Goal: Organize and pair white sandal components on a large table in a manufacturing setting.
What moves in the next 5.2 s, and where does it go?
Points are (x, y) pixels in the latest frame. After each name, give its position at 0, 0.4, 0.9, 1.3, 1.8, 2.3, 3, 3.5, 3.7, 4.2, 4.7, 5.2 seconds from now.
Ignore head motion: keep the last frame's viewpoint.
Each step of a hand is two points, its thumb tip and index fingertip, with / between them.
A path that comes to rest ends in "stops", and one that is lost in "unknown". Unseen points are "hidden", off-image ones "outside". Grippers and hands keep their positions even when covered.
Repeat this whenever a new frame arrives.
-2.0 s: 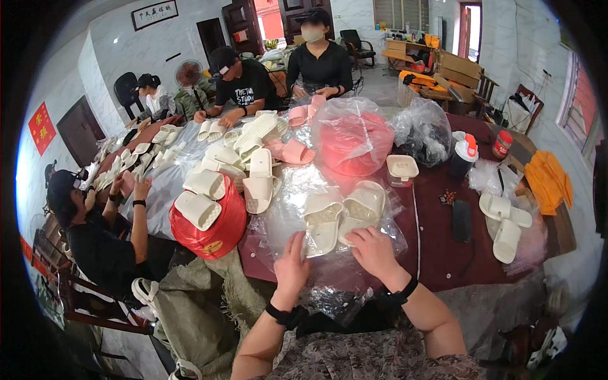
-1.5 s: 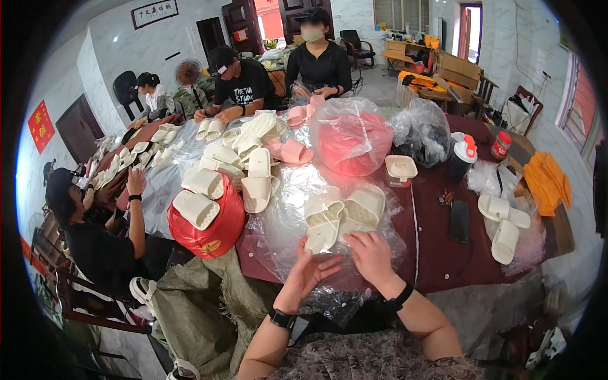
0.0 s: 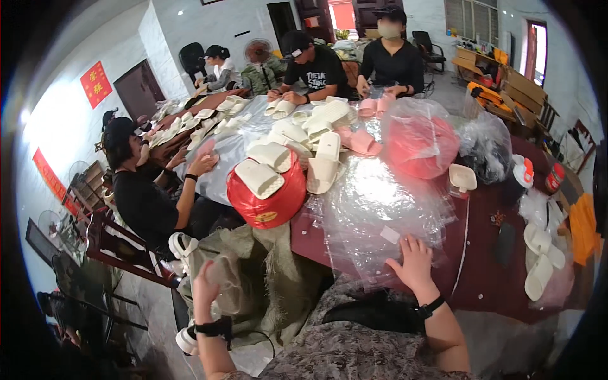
white sandal: (328, 149) (328, 149) (328, 149) (327, 148) (308, 98) (386, 138) (364, 213) (363, 215) (361, 216) (364, 217) (398, 247) (420, 269)
white sandal: (321, 175) (321, 175) (321, 175) (321, 179) (278, 98) (396, 224) (394, 220) (394, 222) (396, 222) (395, 209) (425, 228) (448, 249)
left hand: (216, 283)/(212, 259) (263, 285)/(229, 271) (325, 216)/(319, 203) (328, 171)/(324, 155) (317, 107)/(307, 102) (372, 141)/(372, 144) (362, 250)/(358, 227) (369, 267)/(361, 238) (369, 267)/(358, 237) (371, 267)/(366, 241) (371, 265)/(357, 239) (373, 260)/(373, 250)
right hand: (388, 262)/(404, 240) (391, 262)/(406, 241) (378, 251)/(394, 231) (385, 262)/(398, 241) (385, 261)/(399, 241) (387, 259)/(400, 240) (387, 257)/(402, 238) (404, 222)/(412, 210) (404, 216)/(411, 209) (374, 214)/(387, 209) (413, 238)/(419, 239) (432, 264)/(438, 265)

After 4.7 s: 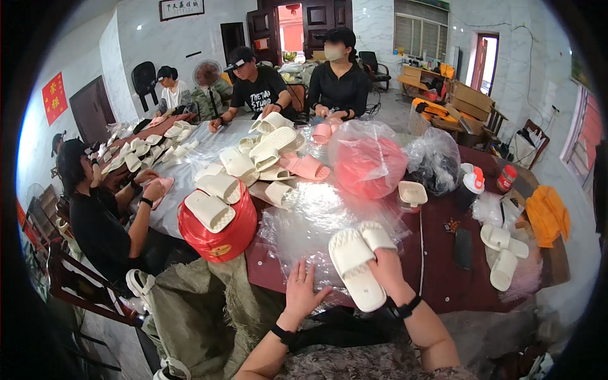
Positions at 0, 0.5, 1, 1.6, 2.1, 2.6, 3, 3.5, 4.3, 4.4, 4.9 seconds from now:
white sandal: (356, 269) (381, 286) (366, 318) (361, 305) (334, 260) (311, 244) (311, 244) (310, 256) (310, 250) stops
white sandal: (380, 247) (405, 263) (375, 284) (375, 270) (360, 246) (344, 237) (344, 237) (346, 250) stops
clear plastic bag: (323, 242) (322, 243) (327, 242) (326, 252) (339, 256) (327, 251) (336, 256) (331, 257) stops
left hand: (331, 288)/(313, 266) (332, 284)/(331, 274) (325, 270)/(324, 267) (348, 276)/(351, 269) (360, 283)/(366, 279) (306, 297)/(318, 285) (295, 307)/(304, 292) (286, 301)/(290, 296) (324, 284)/(321, 265) (327, 285)/(322, 265) (322, 287)/(319, 266)
right hand: (369, 258)/(375, 258) (392, 279)/(398, 279) (373, 308)/(375, 301) (364, 291)/(370, 287) (343, 260)/(346, 260) (326, 299)/(326, 278) (402, 278)/(399, 265) (387, 283)/(386, 281) (379, 263)/(382, 266) (377, 266)/(380, 266) (316, 287)/(313, 266)

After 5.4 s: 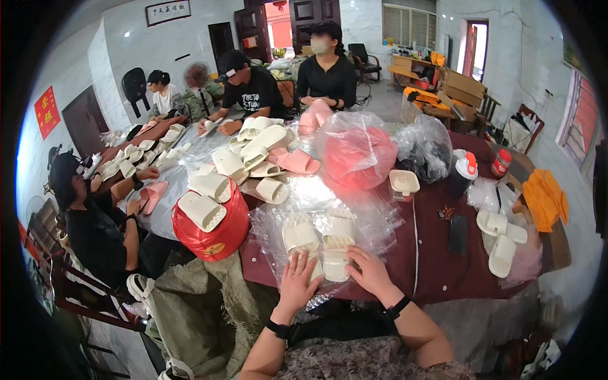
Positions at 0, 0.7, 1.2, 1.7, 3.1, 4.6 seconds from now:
right hand: (346, 270)/(348, 256) (348, 269)/(350, 258) (348, 266)/(350, 256) (349, 269)/(351, 260) (351, 268)/(353, 260) (346, 259)/(354, 242)

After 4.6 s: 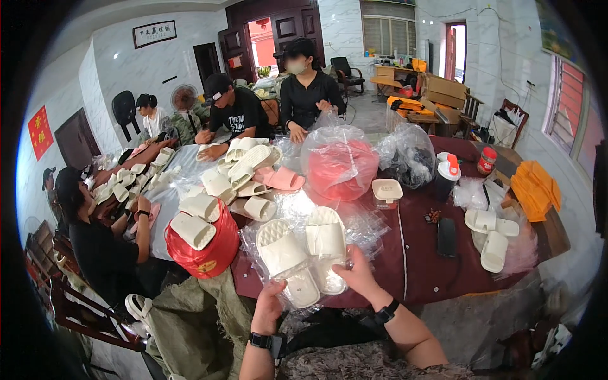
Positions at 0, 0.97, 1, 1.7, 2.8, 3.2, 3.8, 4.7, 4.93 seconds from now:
white sandal: (287, 262) (243, 280) (232, 282) (189, 324) hidden hidden hidden hidden hidden
white sandal: (327, 249) (274, 255) (265, 259) (214, 328) hidden hidden hidden hidden hidden
clear plastic bag: (307, 256) (260, 270) (249, 273) (200, 325) hidden hidden hidden hidden hidden
white sandal: (252, 189) (252, 189) (252, 189) (252, 189) (252, 189) (253, 183) (296, 168) (312, 254) (307, 254)
white sandal: (254, 208) (254, 208) (254, 208) (254, 208) (271, 206) (255, 197) (279, 232) (345, 233) (345, 233)
left hand: (284, 282)/(291, 271) (250, 296)/(252, 285) (241, 297)/(242, 286) (195, 332)/(189, 328) (271, 202)/(264, 201) (243, 194)/(241, 199) (274, 166)/(278, 172) (330, 270)/(300, 251) (321, 266)/(295, 250)
right hand: (333, 269)/(340, 252) (344, 284)/(345, 262) (345, 285)/(347, 262) (342, 287)/(342, 262) (347, 286)/(350, 266) (340, 292)/(340, 271) (341, 287)/(342, 267) stops

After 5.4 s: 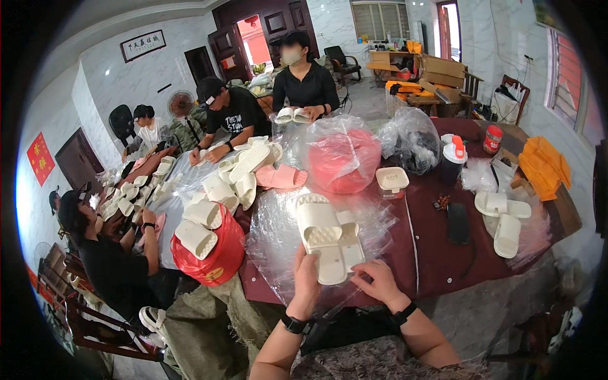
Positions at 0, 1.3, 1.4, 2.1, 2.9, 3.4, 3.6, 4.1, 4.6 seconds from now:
white sandal: (320, 237) (340, 240) (339, 240) (339, 242) (340, 244) (379, 232) (380, 257) (362, 313) (333, 280)
white sandal: (350, 239) (371, 233) (371, 233) (380, 217) (376, 231) (399, 227) (401, 243) (370, 281) (355, 257)
left hand: (317, 255)/(314, 234) (366, 273)/(359, 253) (368, 273)/(361, 252) (368, 272)/(361, 252) (358, 280)/(356, 265) (339, 294)/(333, 276) (340, 284)/(336, 263) (327, 272)/(329, 262) (351, 280)/(357, 271)
right hand: (354, 279)/(354, 268) (380, 257)/(401, 226) (383, 260)/(404, 224) (394, 235)/(391, 222) (353, 238)/(371, 234) (393, 224)/(398, 233) (402, 245)/(404, 245) (373, 301)/(380, 297) (347, 276)/(355, 273)

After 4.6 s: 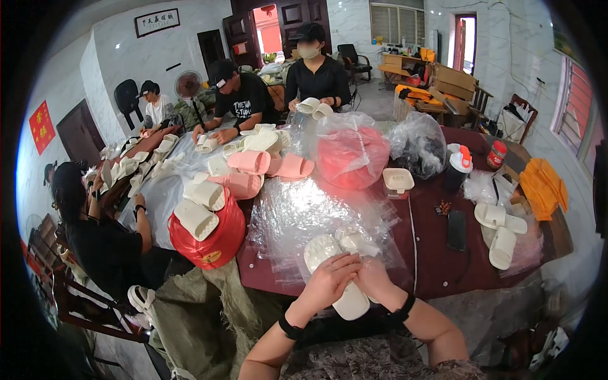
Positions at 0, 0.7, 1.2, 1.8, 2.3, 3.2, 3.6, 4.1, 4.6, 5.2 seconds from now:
white sandal: (334, 274) (310, 234) stops
white sandal: (359, 252) (341, 230) stops
small dark sandal charm: hidden hidden hidden hidden (445, 205) (373, 264) (353, 284) (351, 293) (347, 293) (353, 288)
left hand: (353, 275)/(360, 266) (310, 285)/(306, 269) (298, 276)/(282, 256) (285, 276)/(277, 260) (285, 278)/(277, 262) (332, 278)/(331, 267) (346, 286)/(347, 284) (350, 290)/(350, 289) (338, 280)/(345, 282) (346, 287)/(349, 283)
right hand: (347, 271)/(354, 269) (334, 288)/(332, 268) (388, 249)/(391, 236) (430, 215)/(435, 212) (429, 212)/(435, 209) (373, 273)/(378, 265) (355, 289)/(359, 280) (356, 291)/(359, 284) (356, 298)/(353, 295) (359, 290)/(362, 287)

